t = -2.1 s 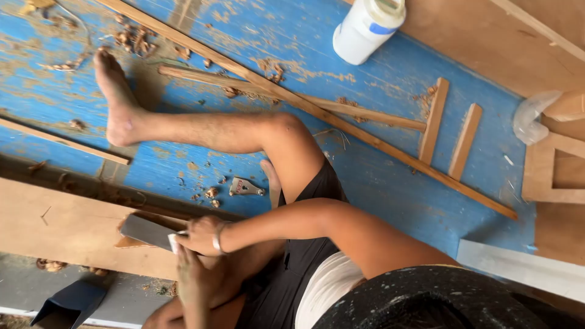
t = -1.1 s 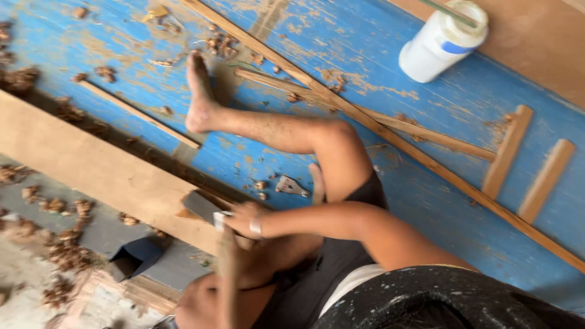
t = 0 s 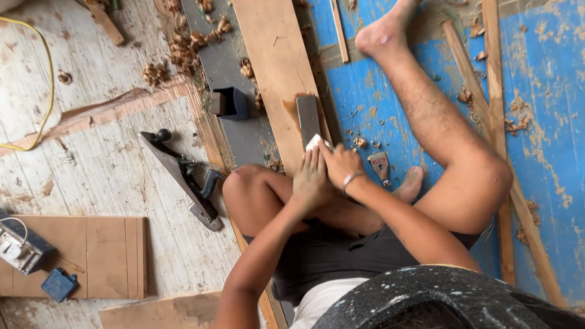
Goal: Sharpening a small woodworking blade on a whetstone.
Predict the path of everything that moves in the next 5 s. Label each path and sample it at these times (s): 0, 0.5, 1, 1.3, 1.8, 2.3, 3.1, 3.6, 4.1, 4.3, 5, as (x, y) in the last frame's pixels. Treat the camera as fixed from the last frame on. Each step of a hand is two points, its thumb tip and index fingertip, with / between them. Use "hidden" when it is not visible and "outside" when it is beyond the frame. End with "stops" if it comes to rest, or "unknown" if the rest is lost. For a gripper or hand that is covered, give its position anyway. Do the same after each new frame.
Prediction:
steel plane blade: (316, 143) (316, 146) (315, 147) (307, 97) (307, 99) (305, 105) (309, 125) (310, 123) (308, 125) (305, 107) (313, 145)
left hand: (328, 174)/(318, 143) (332, 181)/(317, 144) (332, 185)/(317, 151) (328, 143)/(311, 100) (328, 142)/(312, 104) (325, 146)/(307, 109) (326, 167)/(311, 132) (326, 162)/(311, 129) (325, 165)/(311, 129) (326, 157)/(308, 117) (326, 177)/(316, 152)
right hand: (332, 156)/(321, 139) (330, 159)/(322, 144) (330, 157)/(319, 142) (323, 111)/(313, 96) (323, 115)/(312, 100) (322, 119)/(311, 106) (326, 142)/(315, 127) (328, 139)/(316, 123) (326, 137)/(314, 126) (321, 127)/(310, 110) (331, 158)/(318, 144)

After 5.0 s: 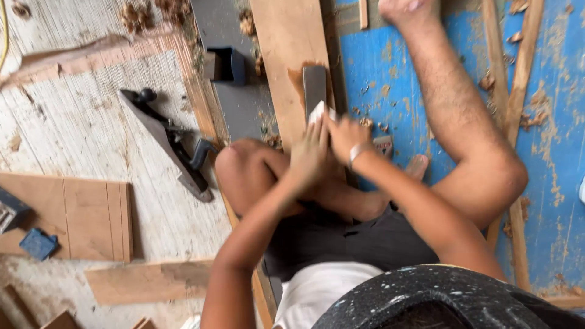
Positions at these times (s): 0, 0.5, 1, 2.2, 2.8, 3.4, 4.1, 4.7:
steel plane blade: (319, 111) (321, 105) (323, 108) (317, 66) (318, 96) (319, 127) (313, 70) (313, 72)
left hand: (328, 148)/(321, 121) (331, 141)/(325, 114) (333, 143)/(327, 117) (336, 115)/(322, 70) (329, 135)/(322, 105) (333, 166)/(322, 132) (332, 118)/(319, 76) (334, 121)/(319, 76)
right hand: (338, 129)/(325, 111) (340, 127)/(329, 105) (339, 126)/(329, 109) (332, 85)/(325, 69) (338, 118)/(327, 100) (336, 143)/(325, 122) (328, 87)/(318, 66) (328, 92)/(320, 73)

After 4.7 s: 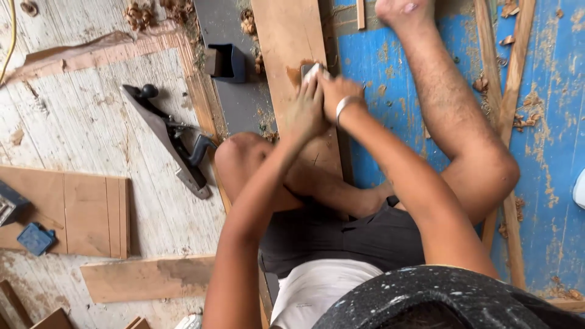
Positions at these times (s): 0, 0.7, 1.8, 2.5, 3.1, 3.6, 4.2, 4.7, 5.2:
steel plane blade: (314, 72) (314, 127) (312, 85) (316, 95) (316, 124) (315, 131) (315, 110) (317, 104) (314, 112)
left hand: (334, 120)/(319, 76) (330, 162)/(321, 130) (332, 131)/(319, 91) (334, 141)/(324, 100) (327, 154)/(324, 124) (329, 167)/(323, 136) (331, 155)/(324, 121) (330, 143)/(323, 113) (330, 156)/(321, 121)
right hand: (327, 91)/(320, 73) (331, 143)/(320, 124) (326, 100)/(319, 85) (331, 113)/(325, 97) (334, 140)/(322, 118) (333, 149)/(322, 126) (332, 130)/(321, 109) (333, 123)/(324, 103) (331, 133)/(319, 113)

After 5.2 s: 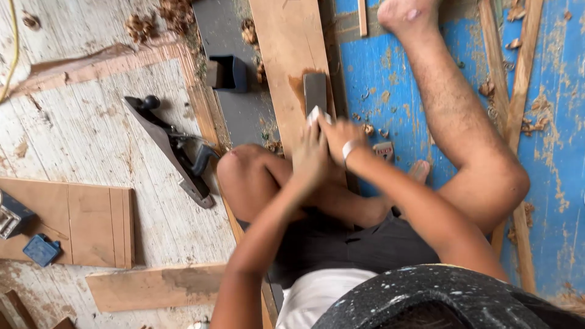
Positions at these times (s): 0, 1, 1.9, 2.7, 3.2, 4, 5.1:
steel plane blade: (315, 114) (315, 110) (318, 134) (313, 66) (318, 63) (317, 102) (312, 72)
left hand: (332, 158)/(323, 123) (333, 155)/(324, 117) (326, 159)/(323, 133) (335, 118)/(326, 75) (336, 108)/(328, 69) (330, 146)/(326, 113) (337, 125)/(322, 74)
right hand: (333, 135)/(320, 115) (333, 130)/(321, 109) (334, 144)/(322, 124) (328, 83)/(321, 70) (331, 75)/(325, 63) (334, 124)/(323, 101) (325, 87)/(318, 69)

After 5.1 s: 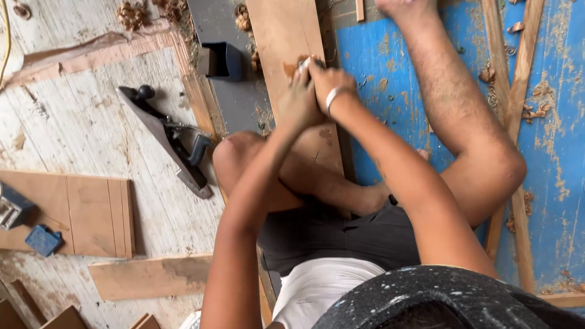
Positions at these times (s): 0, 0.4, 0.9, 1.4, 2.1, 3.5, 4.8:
steel plane blade: (307, 65) (313, 91) (310, 88) (307, 90) (312, 67) (310, 56) (313, 110)
left hand: (333, 119)/(317, 67) (331, 135)/(323, 98) (326, 135)/(319, 98) (327, 133)/(317, 97) (338, 122)/(322, 71) (330, 113)/(319, 66) (326, 150)/(322, 118)
right hand: (320, 80)/(312, 62) (329, 111)/(320, 85) (328, 109)/(316, 87) (324, 109)/(312, 83) (326, 83)/(319, 70) (324, 76)/(316, 51) (333, 131)/(318, 104)

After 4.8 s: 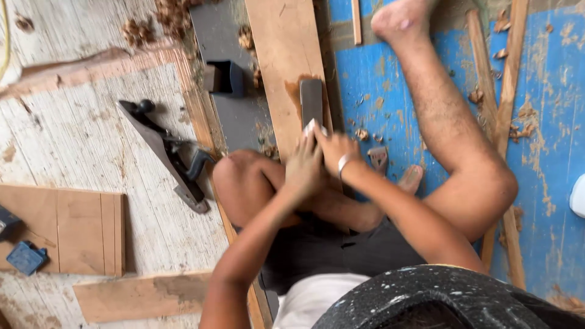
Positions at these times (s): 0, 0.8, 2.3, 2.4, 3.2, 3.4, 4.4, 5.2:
steel plane blade: (312, 128) (307, 93) (308, 93) (309, 125) (305, 77) (308, 127) (324, 142) (325, 142)
left hand: (323, 166)/(320, 136) (322, 133)/(314, 106) (324, 132)/(318, 101) (328, 167)/(321, 132) (327, 132)/(317, 89) (320, 163)/(318, 134) (320, 154)/(328, 127) (318, 149)/(331, 127)
right hand: (330, 148)/(316, 122) (324, 110)/(314, 94) (326, 108)/(315, 90) (327, 141)/(315, 119) (320, 95)/(310, 75) (327, 146)/(314, 122) outside outside

